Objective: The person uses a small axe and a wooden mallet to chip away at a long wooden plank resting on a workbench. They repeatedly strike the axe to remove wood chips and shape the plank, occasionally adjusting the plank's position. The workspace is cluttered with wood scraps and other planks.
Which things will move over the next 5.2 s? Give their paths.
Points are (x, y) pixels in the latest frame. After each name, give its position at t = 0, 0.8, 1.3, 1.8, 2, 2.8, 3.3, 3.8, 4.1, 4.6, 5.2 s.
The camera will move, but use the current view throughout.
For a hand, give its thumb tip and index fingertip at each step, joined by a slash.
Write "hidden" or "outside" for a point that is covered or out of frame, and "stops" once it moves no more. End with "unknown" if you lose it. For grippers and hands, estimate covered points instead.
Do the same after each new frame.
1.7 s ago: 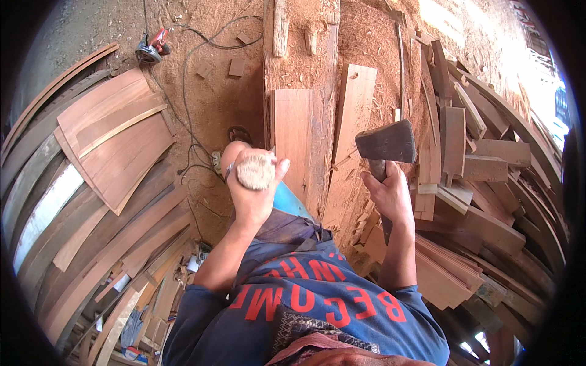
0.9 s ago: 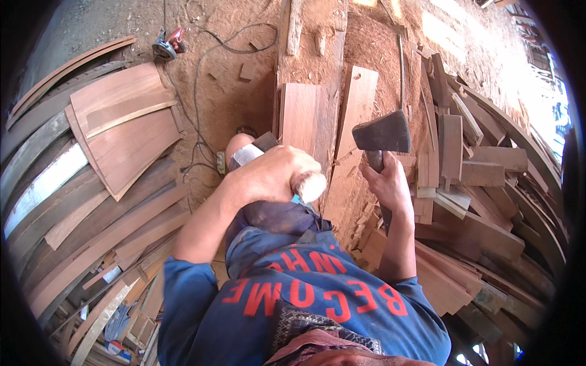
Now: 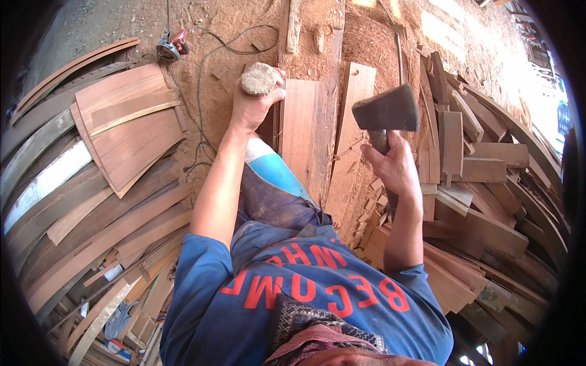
small axe with dark handle: (382, 128) (358, 88) (355, 153) (302, 172) (244, 204) (176, 236) (195, 255) (209, 285) (214, 320) (257, 309) (229, 306)
wide chisel with wooden handle: (259, 81) (282, 77) (205, 138) (184, 228) (190, 248) (267, 338) (257, 310) (264, 307) stops
left hand: (283, 93)/(279, 83) (294, 89)/(292, 76) (226, 134)/(217, 127) (192, 220)/(190, 223) (191, 240)/(189, 241) (253, 337)/(259, 337) (250, 305)/(251, 307) (258, 302)/(260, 304) (259, 303)/(261, 304) (263, 299)/(257, 303) (260, 299)/(261, 300)
right hand: (367, 146)/(378, 138) (343, 105)/(351, 97) (343, 164)/(348, 162) (296, 194)/(303, 185) (251, 225)/(259, 216) (190, 239)/(186, 235) (208, 254)/(203, 250) (223, 283)/(217, 279) (230, 317)/(223, 313) (258, 305)/(252, 302) (241, 304)/(234, 300)

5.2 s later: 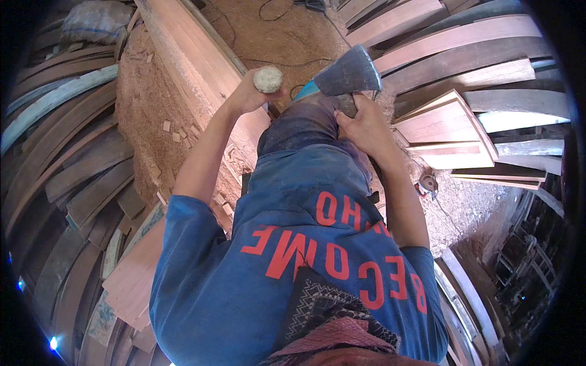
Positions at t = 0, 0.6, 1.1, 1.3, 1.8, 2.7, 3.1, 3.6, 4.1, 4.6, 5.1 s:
small axe with dark handle: (348, 84) (296, 93) (364, 92) (393, 103) (357, 23) outside outside outside outside hidden hidden
wide chisel with wooden handle: (268, 81) (270, 102) (214, 64) (213, 74) (224, 97) outside hidden hidden outside outside outside
left hand: (288, 93)/(279, 85) (289, 107)/(290, 92) (236, 53)/(227, 58) (226, 71)/(213, 72) (235, 96)/(215, 93) outside unknown
right hand: (338, 112)/(344, 100) (304, 114)/(312, 111) (357, 113)/(360, 105) (386, 121)/(387, 112) (364, 47)/(361, 40) outside outside outside outside unknown

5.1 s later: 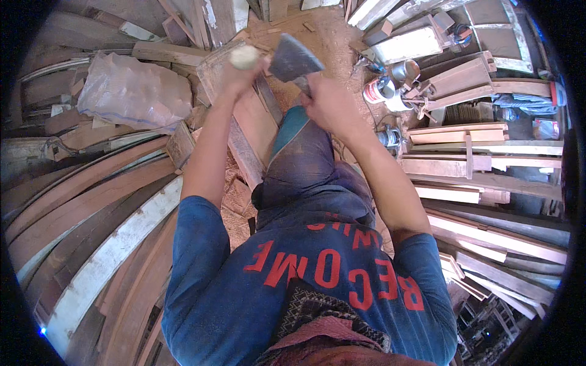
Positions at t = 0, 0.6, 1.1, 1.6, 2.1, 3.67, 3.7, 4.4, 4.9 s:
small axe with dark handle: (297, 68) (339, 84) (301, 87) (363, 120) (351, 85) (222, 63) stops
wide chisel with wooden handle: (244, 59) (264, 73) (271, 95) (192, 116) (251, 177) (240, 116) (240, 118) (249, 97) (233, 85)
long grooved wooden plank: (256, 124) (256, 124) (256, 124) (256, 124) (256, 124) (256, 124) (256, 124) (323, 217) (330, 240)
left hand: (261, 61)/(251, 56) (285, 79)/(270, 71) (285, 99)/(277, 82) (213, 98)/(207, 104) (256, 162)/(250, 168) (298, 138)/(311, 142) (299, 140)/(311, 142) (275, 143)/(301, 154) (290, 183)/(316, 198)
right hand: (305, 96)/(311, 89) (332, 112)/(337, 100) (304, 111)/(313, 111) (355, 136)/(356, 129) (350, 101)/(347, 93) (246, 99)/(239, 106) (249, 98)/(242, 103) (262, 81)/(259, 81) (252, 91)/(245, 85)

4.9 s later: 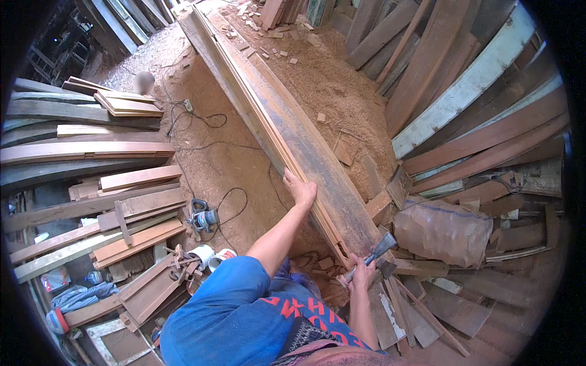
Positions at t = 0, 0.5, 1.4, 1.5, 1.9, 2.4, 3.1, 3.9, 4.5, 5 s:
wide chisel with wooden handle: (371, 258) (346, 212) (324, 240) (323, 239) (322, 236) (318, 231) (315, 224) (316, 227) (340, 218) (335, 226)
long grooved wooden plank: (270, 137) (268, 124) (286, 155) stops
left hand: (310, 179)/(283, 168) (279, 134)/(259, 123) stops
right hand: (355, 255)/(361, 259) (334, 220)/(338, 217) (325, 249)/(331, 252) (324, 247)/(331, 251) (323, 245)/(330, 240) (323, 246)/(324, 228) (320, 240)/(322, 221) (318, 236)/(320, 217) (344, 233)/(344, 214) (341, 246)/(335, 225)

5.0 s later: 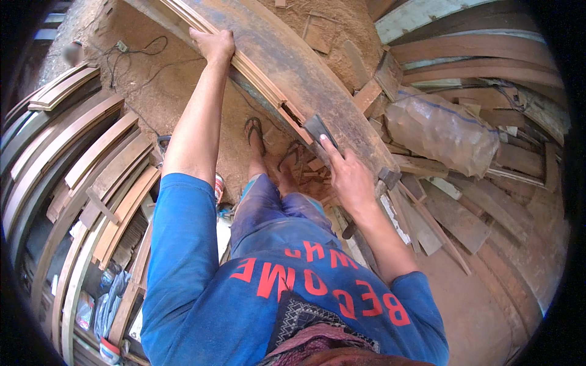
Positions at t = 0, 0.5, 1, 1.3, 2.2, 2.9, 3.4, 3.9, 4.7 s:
wide chisel with wooden handle: (324, 140) (305, 115) (318, 129) (345, 117) (336, 119) (366, 148) (361, 152) (303, 136) (343, 145)
long grooved wooden plank: (238, 59) (235, 57) (239, 56) (243, 60) (221, 44) (233, 54) (231, 53) (215, 38) (201, 30)
left hand: (226, 32)/(191, 29) (224, 30)/(189, 27) (227, 31)/(190, 28) (237, 42)/(213, 24) (271, 80)/(278, 73) (293, 133)/(300, 126) (296, 125)/(305, 116) (251, 74)/(255, 63) (278, 115)/(285, 110)
right hand: (336, 165)/(325, 139) (326, 144)/(308, 121) (323, 119)/(321, 95) (334, 122)/(340, 108) (328, 129)/(337, 116) (358, 156)/(364, 147) (352, 161)/(358, 150) (301, 153)/(315, 128) (342, 135)/(354, 127)

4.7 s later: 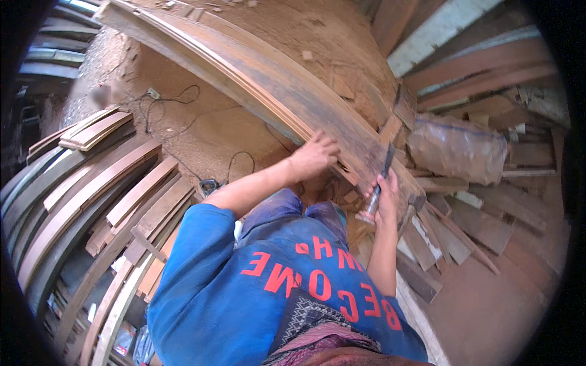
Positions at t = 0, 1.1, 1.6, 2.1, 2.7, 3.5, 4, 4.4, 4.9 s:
wide chisel with wooden handle: (380, 183) (256, 65) hidden hidden (144, 10) (142, 21) (142, 20) (141, 20) (150, 0)
long grooved wooden plank: (252, 91) (171, 20) (171, 20) (171, 20) (171, 20) (159, 25) stops
right hand: (379, 175)/(386, 167) (248, 62)/(249, 59) unknown

